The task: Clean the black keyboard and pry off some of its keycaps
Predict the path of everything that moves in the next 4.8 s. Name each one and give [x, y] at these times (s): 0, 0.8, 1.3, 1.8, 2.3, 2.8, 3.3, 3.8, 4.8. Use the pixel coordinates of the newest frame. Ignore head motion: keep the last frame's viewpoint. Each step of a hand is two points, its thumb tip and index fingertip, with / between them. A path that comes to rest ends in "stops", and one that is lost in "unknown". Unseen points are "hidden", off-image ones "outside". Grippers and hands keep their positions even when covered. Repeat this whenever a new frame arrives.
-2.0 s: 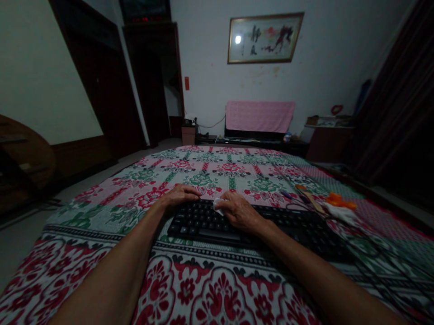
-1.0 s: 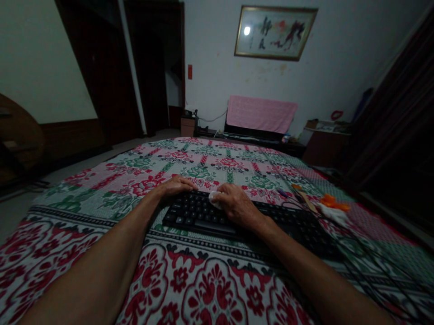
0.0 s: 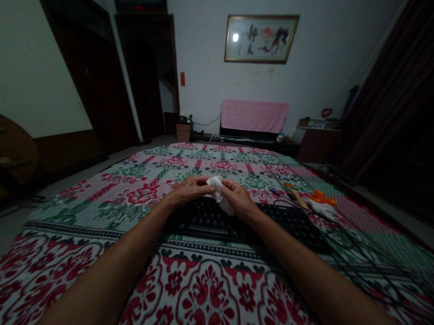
white cleaning wipe: [218, 191] [205, 187] [205, 194] [206, 193] [217, 192] [216, 193] [210, 198] [213, 201] [213, 206]
left hand: [215, 190]/[218, 185] [203, 190]/[210, 187] [204, 196]/[206, 198] [204, 199]/[202, 201] [213, 192]/[215, 192] [210, 193]/[214, 193] [202, 198]/[206, 200] [207, 202]/[208, 205] [215, 207]/[205, 214]
right hand: [217, 185]/[214, 184] [230, 246]/[223, 200] [228, 245]/[220, 199] [236, 240]/[229, 195] [239, 239]/[233, 197] [240, 240]/[233, 199] [228, 243]/[226, 196] [227, 241]/[227, 198] [223, 240]/[225, 199]

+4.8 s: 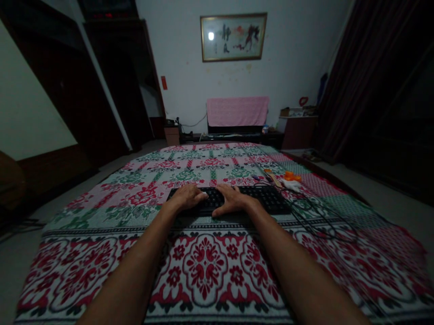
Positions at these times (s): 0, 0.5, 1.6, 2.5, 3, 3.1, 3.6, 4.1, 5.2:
white cleaning wipe: [204, 195] [198, 196] [202, 200] [187, 193] [186, 195] [187, 193] [181, 194] [183, 196] [177, 197]
left hand: [206, 195]/[198, 203] [197, 196]/[197, 194] [200, 200]/[201, 199] [186, 193]/[187, 193] [184, 194]/[185, 194] [186, 193]/[186, 193] [180, 194]/[180, 195] [182, 196]/[182, 197] [174, 198]/[176, 197]

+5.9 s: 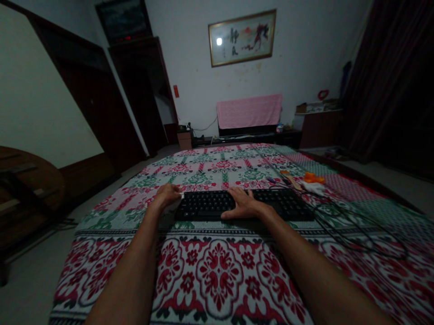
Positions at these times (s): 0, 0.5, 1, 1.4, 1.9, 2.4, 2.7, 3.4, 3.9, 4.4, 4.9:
white cleaning wipe: [182, 195] [182, 205] [184, 203] [184, 201] [189, 202] [195, 199] [194, 202] [197, 202] [201, 201] [176, 211] [206, 202]
left hand: [180, 197]/[180, 196] [180, 205]/[180, 207] [181, 204]/[181, 203] [183, 202]/[184, 201] [188, 201]/[188, 201] [194, 200]/[194, 199] [193, 204]/[194, 204] [196, 202]/[197, 202] [200, 202]/[200, 201] [201, 200]/[203, 201] [203, 201]/[205, 200]

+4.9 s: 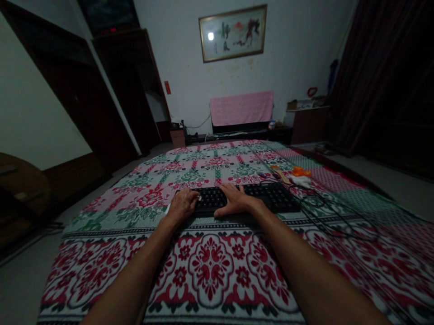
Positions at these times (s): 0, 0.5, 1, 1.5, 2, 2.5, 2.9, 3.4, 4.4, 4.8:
white cleaning wipe: [199, 199] [201, 200] [201, 201] [195, 204] [193, 206] [187, 205] [180, 194] [190, 202] [205, 197] [196, 192]
left hand: [196, 198]/[198, 197] [198, 199]/[200, 198] [199, 201]/[200, 202] [193, 203]/[195, 204] [189, 204]/[192, 205] [186, 204]/[187, 205] [181, 193]/[181, 193] [195, 188]/[192, 187] [177, 195]/[181, 193] [178, 195]/[182, 194]
right hand: [215, 217]/[218, 186] [215, 218]/[218, 187] [216, 218]/[218, 188] [216, 218]/[217, 189] [216, 219]/[218, 189] [216, 218]/[218, 188] [216, 218]/[219, 187] [194, 200]/[192, 192] [208, 195]/[203, 194] [202, 191]/[198, 194]

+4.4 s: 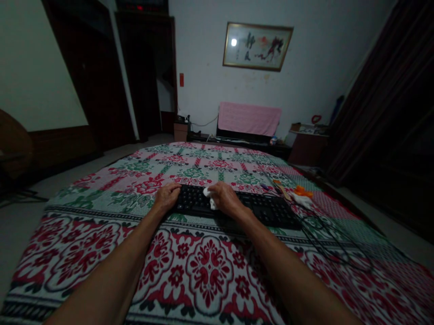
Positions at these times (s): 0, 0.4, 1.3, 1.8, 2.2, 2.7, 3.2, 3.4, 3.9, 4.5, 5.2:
white cleaning wipe: [210, 197] [200, 189] [222, 190] [229, 190] [234, 189] [236, 197] [230, 196] [231, 202] [227, 201] [223, 206] [198, 203]
right hand: [213, 196]/[207, 193] [207, 190]/[201, 192] [230, 192]/[222, 191] [236, 191]/[228, 191] [242, 191]/[234, 189] [242, 196]/[235, 197] [237, 199]/[229, 198] [239, 204]/[231, 204] [235, 205]/[226, 204] [231, 209]/[222, 209] [207, 205]/[197, 206]

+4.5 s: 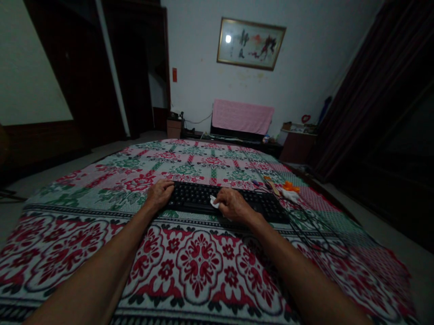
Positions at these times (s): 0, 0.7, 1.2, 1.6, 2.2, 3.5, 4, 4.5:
white cleaning wipe: [214, 201] [190, 199] [209, 201] [208, 192] [207, 196] [186, 199] [183, 201] [179, 198]
right hand: [221, 204]/[214, 204] [198, 200]/[189, 202] [219, 203]/[210, 205] [218, 196]/[208, 196] [215, 197]/[207, 199] [194, 201]/[186, 202] [193, 201]/[184, 204] [189, 201]/[179, 202]

